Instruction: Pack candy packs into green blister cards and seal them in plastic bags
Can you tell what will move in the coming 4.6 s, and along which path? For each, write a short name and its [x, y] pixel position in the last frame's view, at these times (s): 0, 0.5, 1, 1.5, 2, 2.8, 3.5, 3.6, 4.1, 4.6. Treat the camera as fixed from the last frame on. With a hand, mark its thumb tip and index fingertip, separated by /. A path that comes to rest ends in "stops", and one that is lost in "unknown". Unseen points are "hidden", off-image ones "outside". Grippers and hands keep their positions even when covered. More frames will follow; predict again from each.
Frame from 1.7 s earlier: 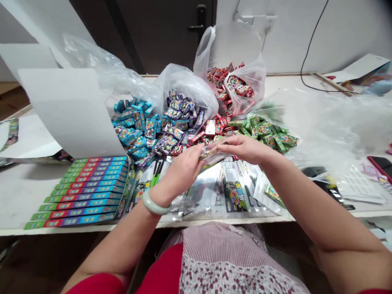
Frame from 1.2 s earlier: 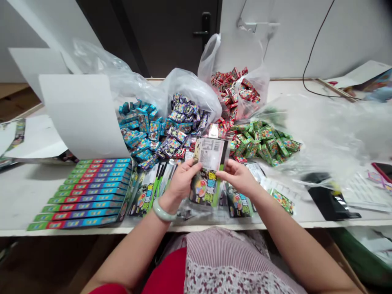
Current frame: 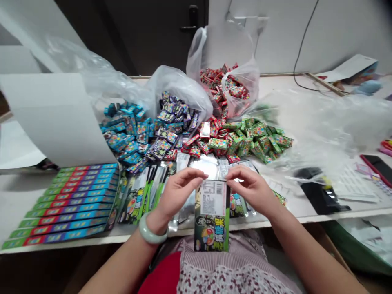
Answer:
green and black printed candy box: [212, 216] [209, 223] [215, 223] [218, 210] [218, 210] [212, 217] [212, 219] [209, 218] [186, 183] [195, 196]
left hand: [203, 180]/[205, 174] [204, 183]/[203, 189] [209, 192]/[211, 192] [209, 179]/[209, 179] [209, 179]/[208, 177] [212, 183]/[212, 185] [217, 189]/[213, 183] [209, 185]/[208, 181] [163, 178]/[159, 174] [193, 172]/[192, 163]
right hand: [228, 183]/[225, 179] [221, 186]/[223, 191] [227, 194]/[225, 194] [297, 189]/[292, 187] [293, 199]/[291, 199] [217, 178]/[219, 183] [209, 185]/[210, 187] [209, 182]/[210, 185] [219, 147]/[215, 143] [215, 150]/[212, 146]

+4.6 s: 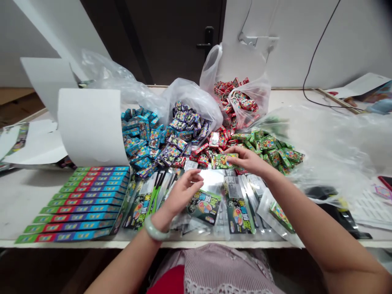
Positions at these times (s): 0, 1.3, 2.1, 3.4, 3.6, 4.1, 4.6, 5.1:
green and black printed candy box: [204, 205] [202, 197] [205, 198] [191, 187] [190, 188] [197, 187] [193, 189] [170, 202]
green candy pack: [226, 161] [231, 200] [229, 196] hidden hidden hidden hidden hidden
red candy pack: hidden hidden hidden [236, 156] [234, 156] [221, 173] hidden hidden
left hand: [203, 181]/[202, 171] [197, 216]/[201, 179] [200, 220]/[205, 183] [191, 203]/[188, 173] [190, 204]/[188, 174] [196, 205]/[191, 173] [194, 207]/[188, 174] [171, 226]/[164, 185]
right hand: [226, 159]/[223, 156] [243, 220]/[230, 192] [241, 205]/[221, 186] [236, 159]/[236, 151] [235, 158]/[237, 155] [222, 178]/[226, 162] [209, 188]/[205, 184] [167, 162]/[169, 147]

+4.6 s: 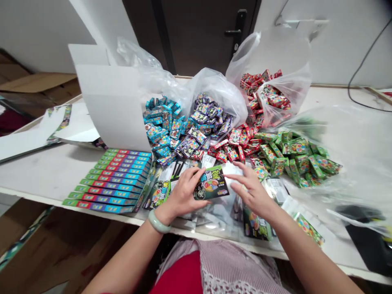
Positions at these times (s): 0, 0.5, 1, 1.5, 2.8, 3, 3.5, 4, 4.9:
green and black printed candy box: [211, 183] [189, 192] [176, 185] [192, 184] [170, 185] [167, 182] [194, 186] [202, 182] [221, 231]
purple candy pack: hidden [190, 144] [204, 139] [214, 179] hidden hidden hidden hidden hidden
blue candy pack: hidden hidden hidden hidden [175, 128] [182, 127] [216, 181] [217, 173] hidden
left hand: [210, 201]/[208, 167] [188, 215]/[185, 175] [180, 204]/[171, 170] [191, 202]/[186, 169] [176, 205]/[161, 170] [174, 202]/[157, 169] [194, 204]/[189, 170] [207, 200]/[193, 170] [216, 222]/[216, 200]
right hand: [229, 185]/[224, 180] [186, 152]/[189, 138] [203, 140]/[208, 125] [207, 166]/[210, 167] [172, 131]/[175, 125] [183, 124]/[185, 123] [211, 172]/[212, 170] [216, 187]/[214, 168] [228, 211]/[220, 204]

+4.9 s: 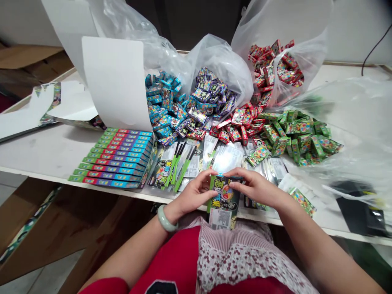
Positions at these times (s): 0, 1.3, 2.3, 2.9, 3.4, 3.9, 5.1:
green and black printed candy box: [224, 202] [228, 198] [226, 195] [223, 195] [223, 194] [225, 191] [232, 195]
left hand: [218, 194]/[219, 175] [219, 193]/[221, 177] [220, 172]/[217, 167] [221, 172]/[218, 171] [220, 177]/[224, 175] [225, 179]/[225, 171] [232, 182]/[231, 175]
right hand: [231, 184]/[223, 178] [245, 183]/[248, 170] [237, 177]/[238, 178] [228, 173]/[231, 175] [231, 169]/[231, 170] [232, 165]/[231, 167] [243, 171]/[243, 173]

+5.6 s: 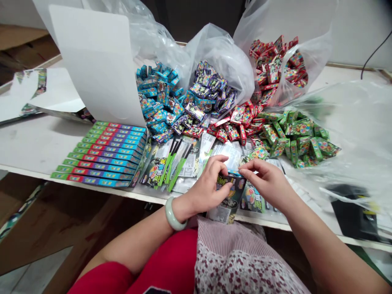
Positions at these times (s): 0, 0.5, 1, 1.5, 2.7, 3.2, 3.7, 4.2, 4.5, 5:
green and black printed candy box: [227, 198] [224, 199] [223, 198] [223, 198] [223, 199] [224, 200] [226, 202] [233, 198] [235, 195] [232, 191]
left hand: [228, 185]/[227, 177] [229, 184]/[227, 177] [220, 177]/[220, 174] [218, 176]/[217, 175] [218, 176]/[219, 175] [215, 177]/[219, 176] [218, 181]/[221, 182] [227, 176]/[229, 173] [229, 172]/[230, 171] [226, 168]/[227, 168]
right hand: [241, 171]/[240, 175] [242, 175]/[239, 178] [240, 179]/[237, 177] [234, 177]/[227, 173] [233, 178]/[231, 173] [237, 182]/[236, 176] [242, 186]/[239, 186] [249, 183]/[248, 182] [285, 183]/[281, 177] [315, 194]/[312, 193]

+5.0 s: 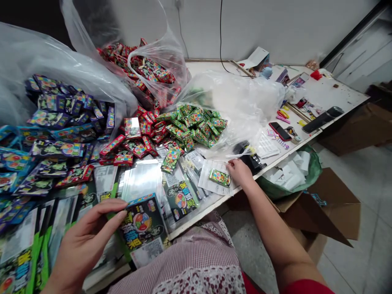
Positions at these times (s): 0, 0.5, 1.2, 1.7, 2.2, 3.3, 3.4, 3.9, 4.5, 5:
green and black printed candy box: [143, 230] [144, 228] [141, 242] [143, 240] [110, 252] hidden hidden outside outside outside
left hand: [123, 211]/[124, 209] [124, 210]/[125, 208] [119, 221]/[124, 220] [130, 216]/[123, 217] outside outside outside unknown
right hand: [227, 165]/[227, 165] [230, 168]/[228, 169] [131, 209]/[139, 212] [133, 207]/[140, 207] [109, 210]/[123, 202] unknown

